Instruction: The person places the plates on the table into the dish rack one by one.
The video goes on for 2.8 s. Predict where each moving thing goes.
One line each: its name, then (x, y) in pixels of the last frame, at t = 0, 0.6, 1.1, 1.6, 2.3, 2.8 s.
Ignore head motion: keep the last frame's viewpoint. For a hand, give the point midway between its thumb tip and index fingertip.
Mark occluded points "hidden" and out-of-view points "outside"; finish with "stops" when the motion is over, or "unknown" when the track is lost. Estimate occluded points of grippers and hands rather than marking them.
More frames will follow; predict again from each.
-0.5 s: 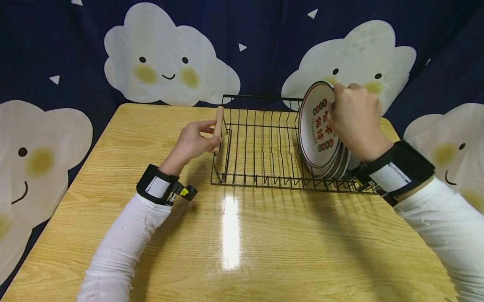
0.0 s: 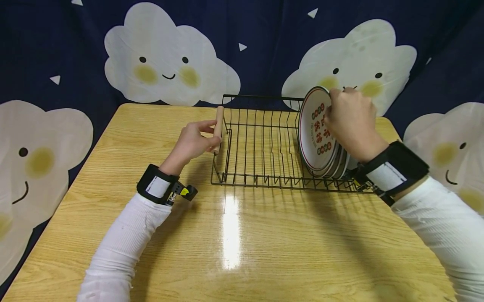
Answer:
white plate with red characters: (318, 129) (316, 134) (314, 137) (311, 139) (308, 139) (306, 138)
right hand: (338, 105) (331, 105) (329, 109) (326, 109) (319, 108) (313, 110)

